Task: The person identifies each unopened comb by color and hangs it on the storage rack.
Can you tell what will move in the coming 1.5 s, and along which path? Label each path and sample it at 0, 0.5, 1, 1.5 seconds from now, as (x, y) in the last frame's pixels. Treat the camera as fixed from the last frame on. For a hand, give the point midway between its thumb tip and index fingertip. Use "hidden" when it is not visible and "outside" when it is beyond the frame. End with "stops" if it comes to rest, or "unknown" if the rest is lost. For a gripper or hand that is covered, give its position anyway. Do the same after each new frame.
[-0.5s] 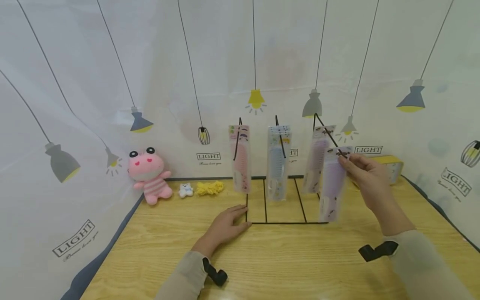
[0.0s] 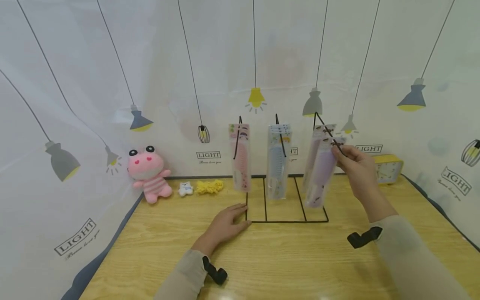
packaged purple comb: (323, 172) (320, 163) (319, 162) hidden
right hand: (328, 150) (325, 141) (325, 142) unknown

